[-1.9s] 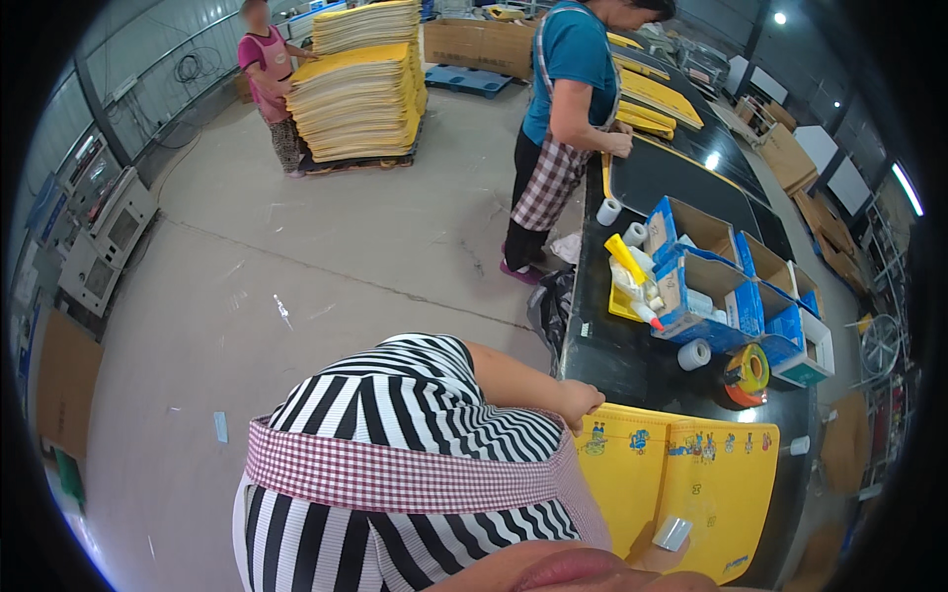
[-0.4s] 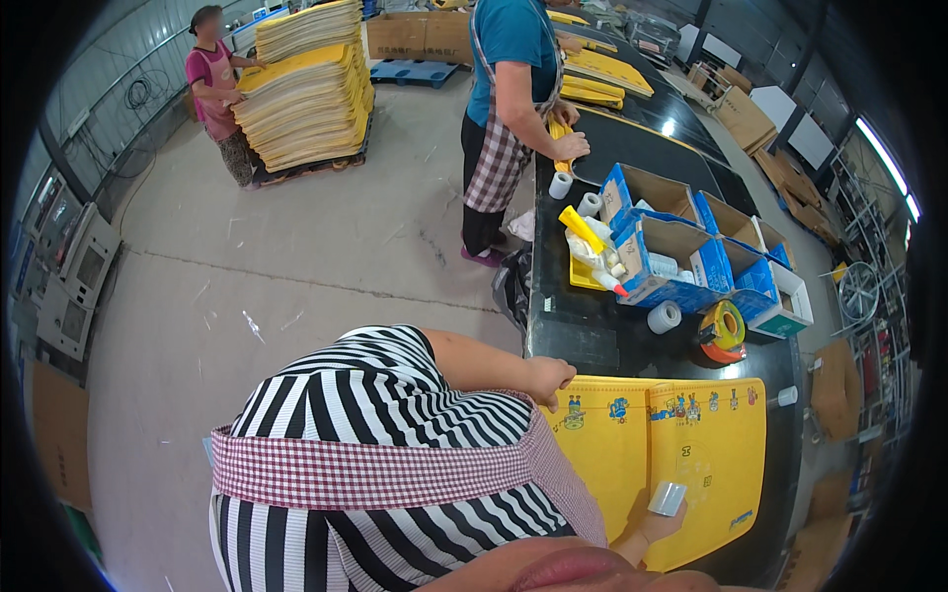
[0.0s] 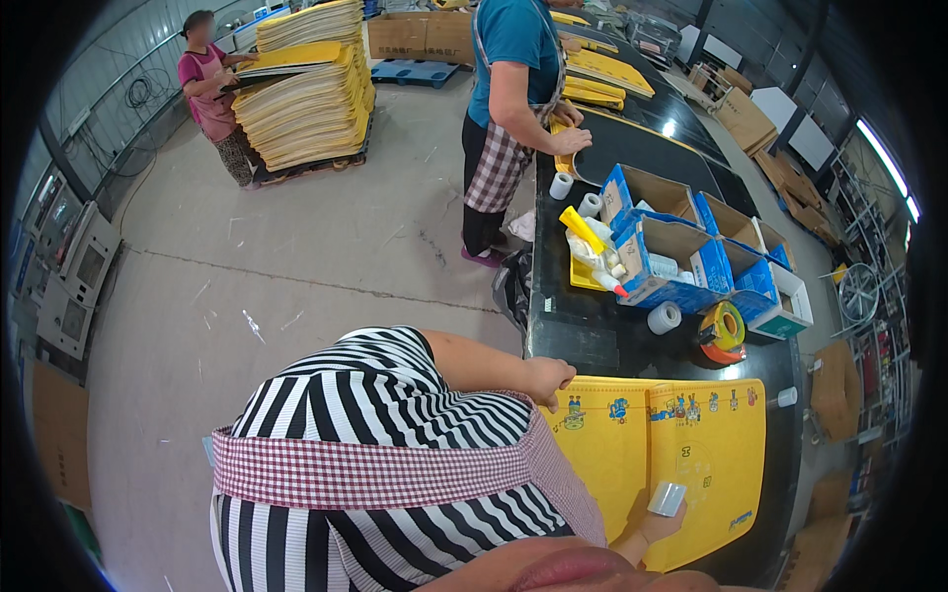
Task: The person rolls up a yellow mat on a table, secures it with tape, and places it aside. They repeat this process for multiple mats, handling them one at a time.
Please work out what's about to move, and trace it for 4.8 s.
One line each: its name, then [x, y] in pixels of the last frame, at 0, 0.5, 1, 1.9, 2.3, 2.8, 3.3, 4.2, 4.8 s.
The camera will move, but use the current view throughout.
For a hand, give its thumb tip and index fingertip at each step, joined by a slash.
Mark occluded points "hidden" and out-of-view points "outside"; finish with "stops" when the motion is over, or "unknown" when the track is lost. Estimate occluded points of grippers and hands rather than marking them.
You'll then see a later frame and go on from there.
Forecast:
left hand: [552, 412]/[559, 386] [552, 412]/[559, 386] [552, 410]/[559, 386] [551, 408]/[558, 385] [525, 264]/[524, 245] [383, 138]/[375, 123] [301, 146]/[287, 132] [419, 391]/[426, 376] [418, 384]/[425, 369]

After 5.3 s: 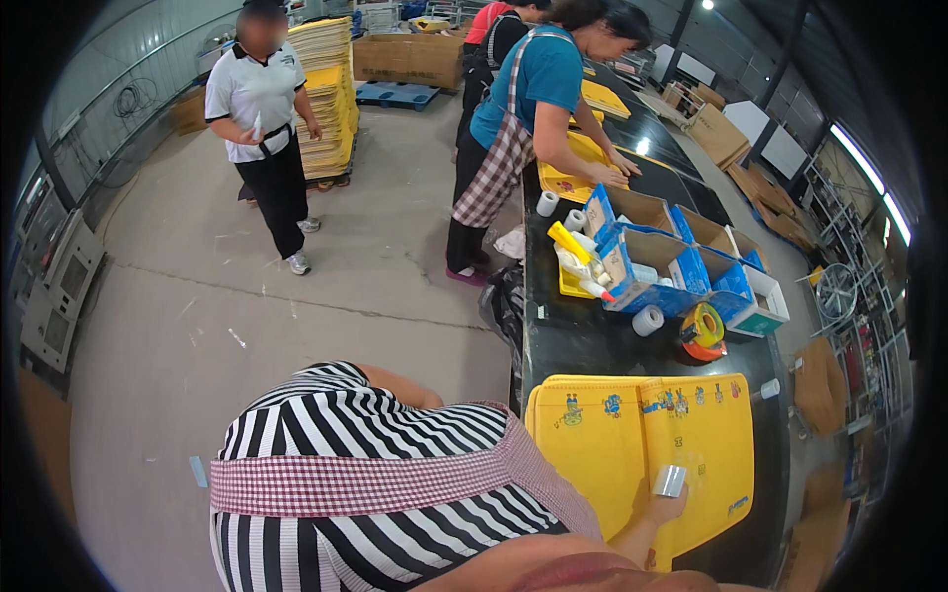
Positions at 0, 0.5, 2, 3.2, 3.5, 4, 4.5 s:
rolled yellow cartoon mat: [659, 456] [654, 468] [620, 499] [616, 501] [637, 492] [663, 483] [662, 482]
clear tape roll: [670, 481] [672, 480] [588, 515] [589, 507] [655, 493] [650, 501] [602, 512]
left hand: [430, 422]/[432, 415] [621, 473]/[628, 469] [598, 486]/[622, 488] [590, 463]/[626, 469] [636, 468]/[649, 470] [651, 477]/[672, 472] [648, 482]/[672, 469]
right hand: [668, 484]/[676, 477] [678, 477]/[679, 468] [599, 508]/[619, 500] [604, 498]/[609, 500] [648, 489]/[660, 484] [654, 493]/[669, 487] [595, 506]/[607, 497]

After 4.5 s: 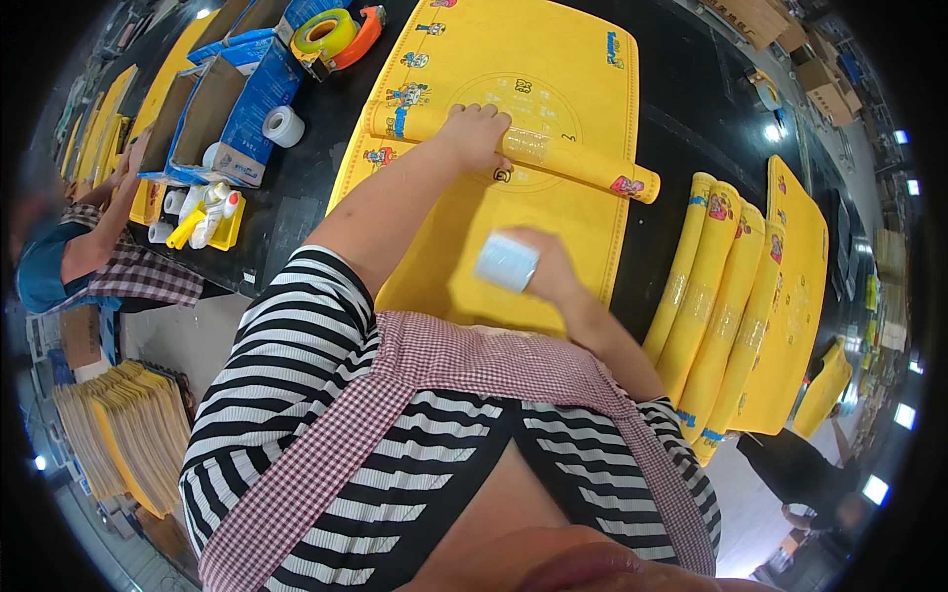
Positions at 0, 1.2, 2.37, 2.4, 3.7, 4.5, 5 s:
rolled yellow cartoon mat: [515, 145] [718, 285] [716, 339] stops
clear tape roll: [507, 262] [675, 365] [619, 276] [617, 280] hidden hidden hidden
left hand: [504, 165]/[503, 125] [523, 224]/[568, 207] [464, 282]/[480, 257] [464, 282]/[480, 257] [468, 289]/[484, 264] stops
right hand: [493, 270]/[490, 247] [674, 360]/[687, 339] [634, 270]/[633, 265] [635, 270]/[634, 266] [621, 290]/[637, 262] [623, 292]/[637, 262] unknown

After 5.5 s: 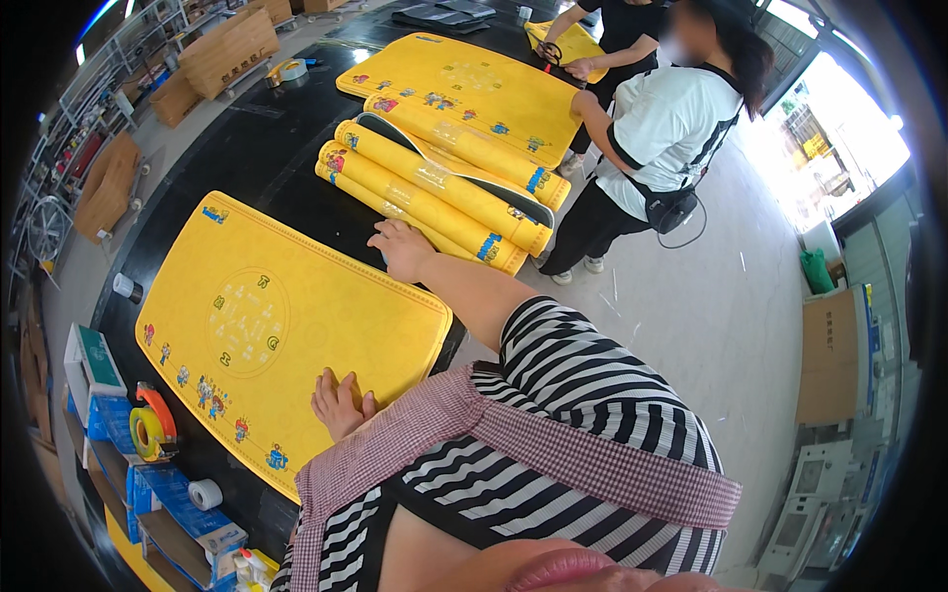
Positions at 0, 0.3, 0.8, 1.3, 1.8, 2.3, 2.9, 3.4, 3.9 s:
clear tape roll: hidden hidden hidden hidden hidden [400, 235] [390, 235] [392, 253] [409, 235]
left hand: [368, 396]/[349, 377] [368, 396]/[349, 377] [368, 395]/[349, 377] [368, 396]/[349, 378] [370, 397]/[350, 378] [381, 378]/[362, 364] [300, 500]/[299, 499] outside [278, 589]/[270, 589]
right hand: [394, 263]/[374, 244] [394, 264]/[374, 244] [394, 264]/[374, 244] [394, 266]/[373, 245] [392, 260]/[373, 243] [402, 235]/[375, 215] [397, 234]/[373, 213] [395, 263]/[370, 243] [423, 272]/[399, 254]

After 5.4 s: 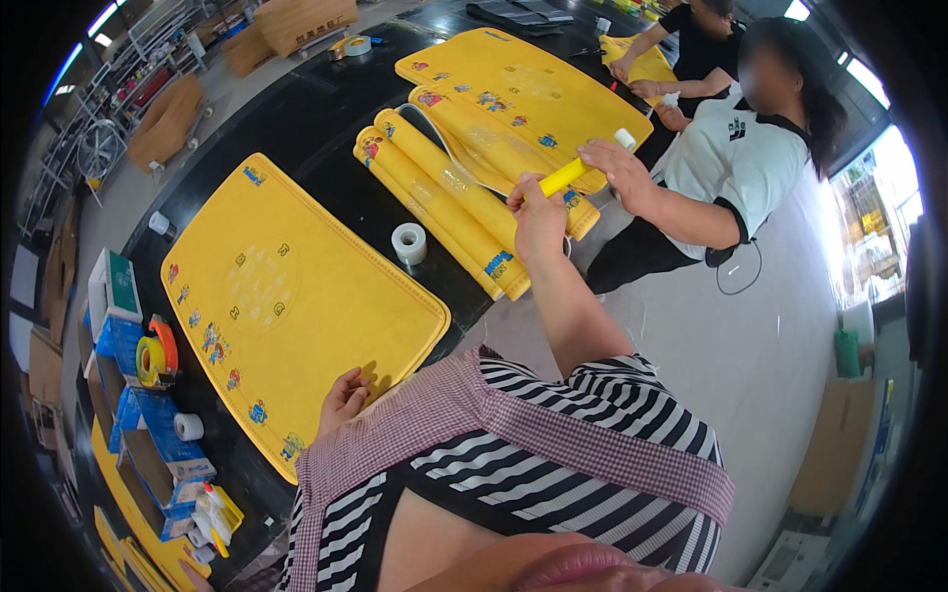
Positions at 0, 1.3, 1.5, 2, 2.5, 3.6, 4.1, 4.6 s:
yellow mat with black backing: [293, 311] [295, 314] [293, 314] [289, 306] [287, 310] [314, 255] [326, 287] [285, 309]
left hand: [362, 389]/[361, 372] [351, 429]/[344, 427] [340, 423]/[337, 423] [351, 433]/[346, 425] [296, 459]/[283, 459] [350, 345]/[335, 313] [256, 362]/[237, 367] [218, 405]/[213, 410]
right hand: [524, 175]/[526, 179] [406, 361]/[401, 352] [399, 354]/[398, 348] [408, 349]/[410, 342] [430, 341]/[405, 324] [348, 356]/[338, 354] [419, 300]/[417, 291] [404, 302]/[397, 287]

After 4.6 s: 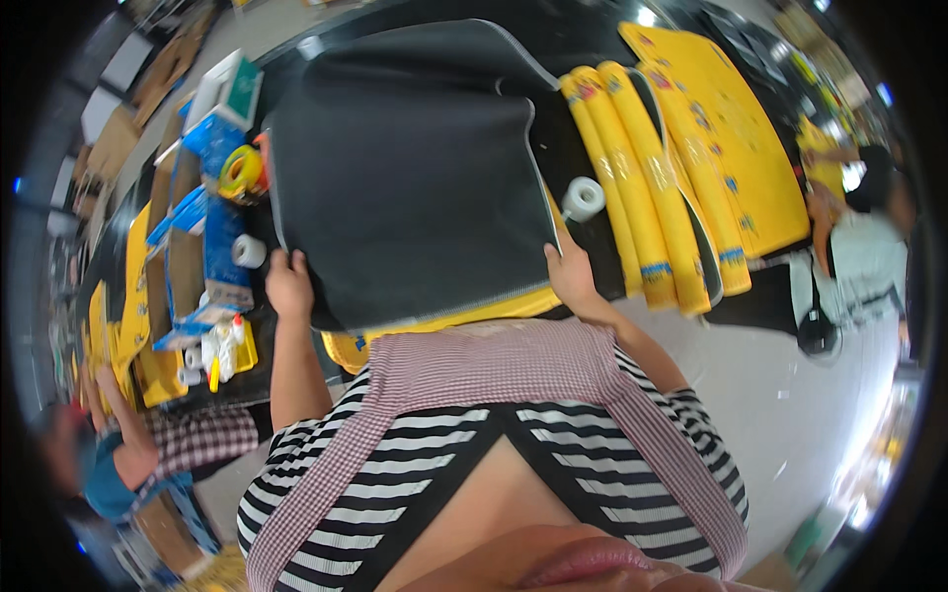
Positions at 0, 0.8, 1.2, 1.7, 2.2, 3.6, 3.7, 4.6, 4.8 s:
yellow mat with black backing: [412, 185] [420, 200] [422, 205] [414, 175] [432, 169] [412, 188] [411, 204] [418, 248] [422, 251]
left hand: [299, 246]/[290, 249] [339, 347]/[331, 333] [346, 369]/[359, 372] [408, 322]/[404, 296] [411, 315]/[407, 286] [440, 313]/[427, 279] [437, 315]/[424, 283] [435, 348]/[434, 330] [437, 352]/[437, 335]
right hand: [547, 247]/[547, 229] [565, 273]/[562, 264] [566, 284]/[549, 298] [610, 245]/[619, 227] [680, 293]/[703, 284] [503, 281]/[485, 265] [501, 278]/[483, 261] [504, 323]/[486, 309] [507, 325]/[489, 316]

